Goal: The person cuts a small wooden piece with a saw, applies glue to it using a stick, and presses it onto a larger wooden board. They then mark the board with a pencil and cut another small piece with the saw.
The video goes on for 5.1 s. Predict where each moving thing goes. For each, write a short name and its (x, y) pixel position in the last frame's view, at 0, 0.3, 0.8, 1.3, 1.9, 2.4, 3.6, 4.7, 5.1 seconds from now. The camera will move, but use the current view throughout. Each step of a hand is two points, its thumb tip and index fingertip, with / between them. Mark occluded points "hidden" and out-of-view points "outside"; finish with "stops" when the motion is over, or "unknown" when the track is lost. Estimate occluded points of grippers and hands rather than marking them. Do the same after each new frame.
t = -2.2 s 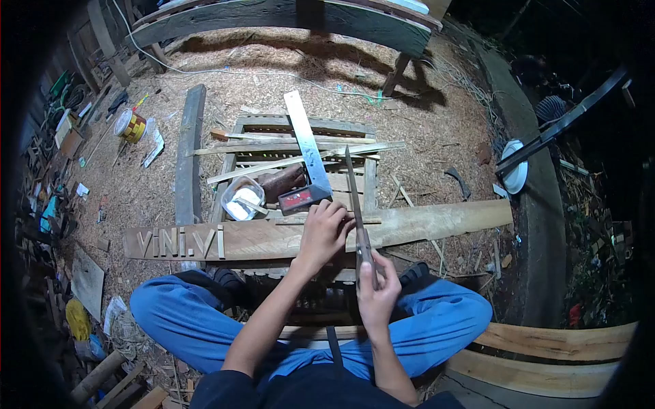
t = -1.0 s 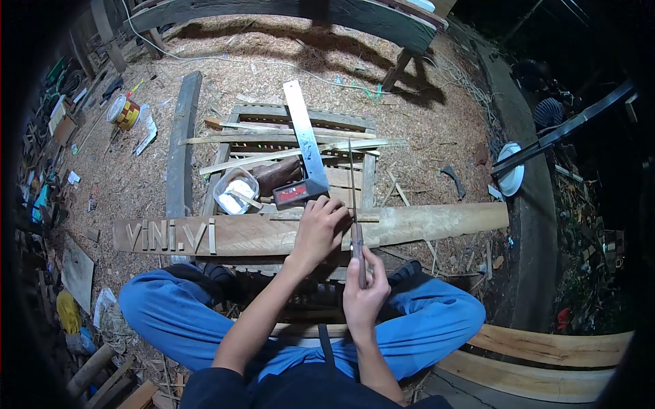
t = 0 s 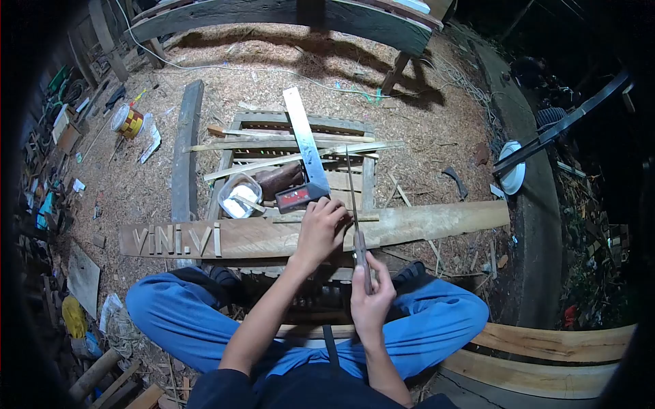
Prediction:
right hand: (359, 266)/(365, 252) (361, 260)/(365, 248) (362, 267)/(369, 255) (361, 269)/(368, 256) (360, 267)/(365, 255) (362, 271)/(370, 258) (363, 275)/(369, 263) stops

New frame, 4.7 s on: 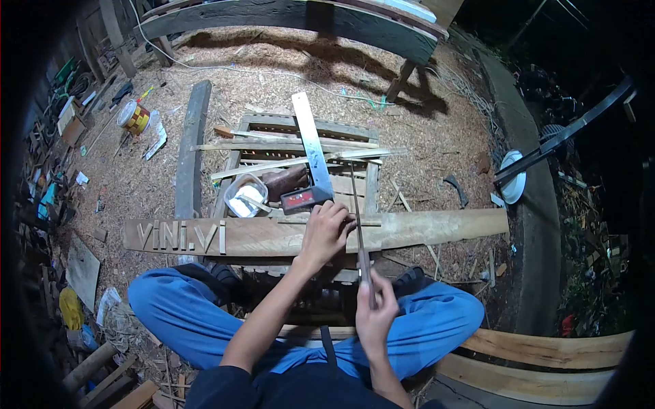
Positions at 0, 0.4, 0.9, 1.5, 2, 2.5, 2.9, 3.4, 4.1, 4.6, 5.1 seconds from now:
hand saw with brown handle: (359, 234) (360, 231) (362, 241) (361, 233) (363, 245) (361, 224) (377, 207) (355, 181) (347, 182) stops
long thin wooden strip: (327, 222) (329, 222) (328, 222) (328, 222) (328, 222) (327, 222) (323, 223) (299, 207) (263, 217) stops
left hand: (353, 223)/(349, 218) (354, 223)/(349, 218) (354, 223)/(350, 218) (354, 223)/(349, 218) (354, 223)/(349, 217) (353, 223)/(349, 217) (347, 224)/(345, 217) (309, 206)/(308, 198) (288, 221)/(290, 200) (291, 225)/(294, 214) (285, 229)/(292, 211)
right hand: (365, 281)/(370, 270) (363, 278)/(370, 266) (366, 289)/(370, 278) (367, 277)/(372, 266) (369, 290)/(375, 278) (366, 263)/(371, 251) (382, 246)/(386, 236) (357, 216)/(362, 204) (312, 222)/(307, 209) (311, 218)/(314, 213) (311, 226)/(311, 214)

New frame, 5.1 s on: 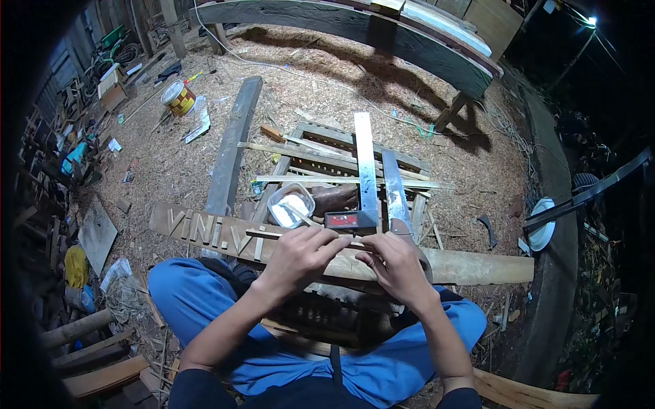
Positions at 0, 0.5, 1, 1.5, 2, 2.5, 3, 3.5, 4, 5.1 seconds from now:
long thin wooden strip: (312, 240) (311, 247) (303, 254) (302, 229) (328, 211) (369, 231) (372, 233) (366, 244) stops
small cut wooden piece: hidden hidden (363, 238) (378, 231) (385, 237) (389, 239) (368, 241) (318, 256) (296, 244) (275, 247)
left hand: (334, 252)/(345, 235) (340, 249)/(345, 239) (342, 244)/(345, 233) (341, 240)/(351, 223) (354, 259)/(372, 254) (353, 267)/(373, 259) (351, 290)/(364, 274) (321, 272)/(314, 226) (298, 262)/(289, 217) (274, 260)/(269, 220)
right hand: (360, 253)/(363, 241) (360, 247)/(370, 240) (356, 239)/(366, 236) (375, 234)/(372, 225) (381, 242)/(382, 238) (387, 239)/(390, 237) (371, 250)/(370, 244) (325, 258)/(329, 241) (306, 248)/(310, 244) (296, 266)/(286, 246)

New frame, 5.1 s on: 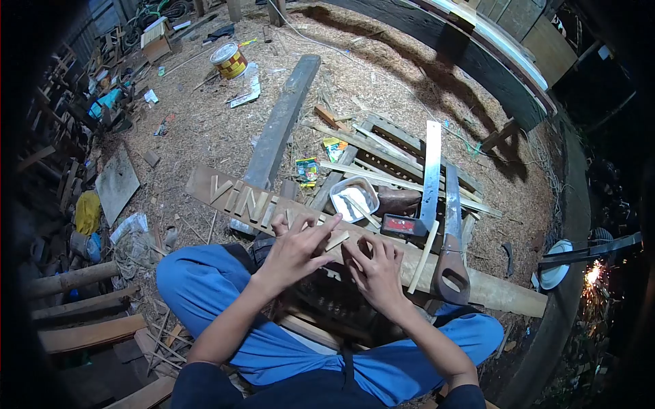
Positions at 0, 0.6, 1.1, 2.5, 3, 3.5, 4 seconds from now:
small cut wooden piece: (337, 241) (334, 240) (334, 240) (333, 238) (331, 238) (319, 229) (317, 233)
left hand: (333, 255)/(341, 213) (329, 251)/(347, 209) (330, 253)/(344, 204) (329, 252)/(344, 201) (329, 251)/(346, 204) (317, 244)/(326, 197) (313, 250)/(324, 203)
right hand: (351, 263)/(346, 242) (351, 261)/(344, 234) (350, 261)/(346, 233) (368, 226)/(372, 207) (356, 261)/(361, 230) (338, 295)/(332, 261) (339, 310)/(334, 292)

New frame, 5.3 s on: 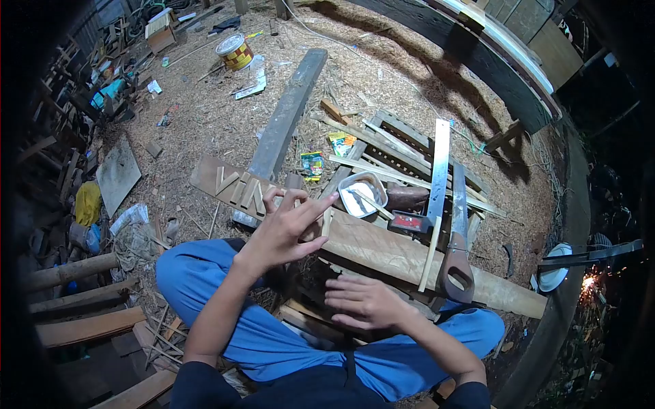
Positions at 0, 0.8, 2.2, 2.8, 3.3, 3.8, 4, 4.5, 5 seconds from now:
small cut wooden piece: (326, 224) (333, 226) (363, 227) (380, 234) (397, 256) (394, 261) (394, 263) (394, 259) (380, 239)
wooden glue applicator stick: (378, 208) (372, 205) (412, 220) (421, 243) (430, 215) (436, 213) (440, 214) (446, 216) (409, 255)
left hand: (324, 239)/(333, 192) (333, 242)/(342, 204) (363, 238)/(365, 211) (371, 254)/(375, 204) (388, 277)/(392, 228) (390, 280)/(372, 211) (386, 280)/(370, 215) (382, 280)/(380, 219) (369, 264)/(353, 183)
right hand: (338, 319)/(324, 298) (380, 213)/(388, 194) (428, 233)/(430, 230) (438, 249)/(438, 244) (390, 267)/(431, 224) (396, 253)/(433, 224) (398, 256)/(438, 227) (426, 241)/(456, 221) (418, 267)/(420, 252)

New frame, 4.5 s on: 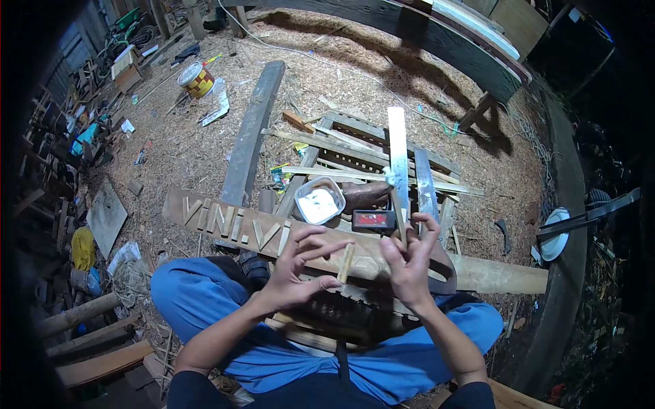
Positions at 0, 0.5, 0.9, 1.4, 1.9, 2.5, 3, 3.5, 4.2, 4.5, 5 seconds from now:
small cut wooden piece: (346, 263) (322, 246) (329, 253) (330, 254) (331, 258) (331, 259) (330, 259) (328, 258) (325, 256) stops
wooden glue applicator stick: (397, 209) (361, 257) (364, 253) (363, 269) (362, 264) (360, 263) (360, 265) (362, 259) (358, 254) (358, 250) (352, 253)
left hand: (339, 285)/(323, 224) (318, 272)/(284, 194) (323, 277)/(295, 200) (324, 282)/(298, 201) (326, 285)/(302, 204) stops
right hand: (379, 239)/(412, 212) (374, 267)/(373, 252) (379, 263)/(377, 248) (380, 272)/(377, 260) (378, 271)/(375, 258) (379, 270)/(375, 257) (378, 270)/(375, 258) (378, 268)/(377, 255) (372, 266)/(370, 254) (373, 262)/(372, 250) (365, 266)/(363, 253)

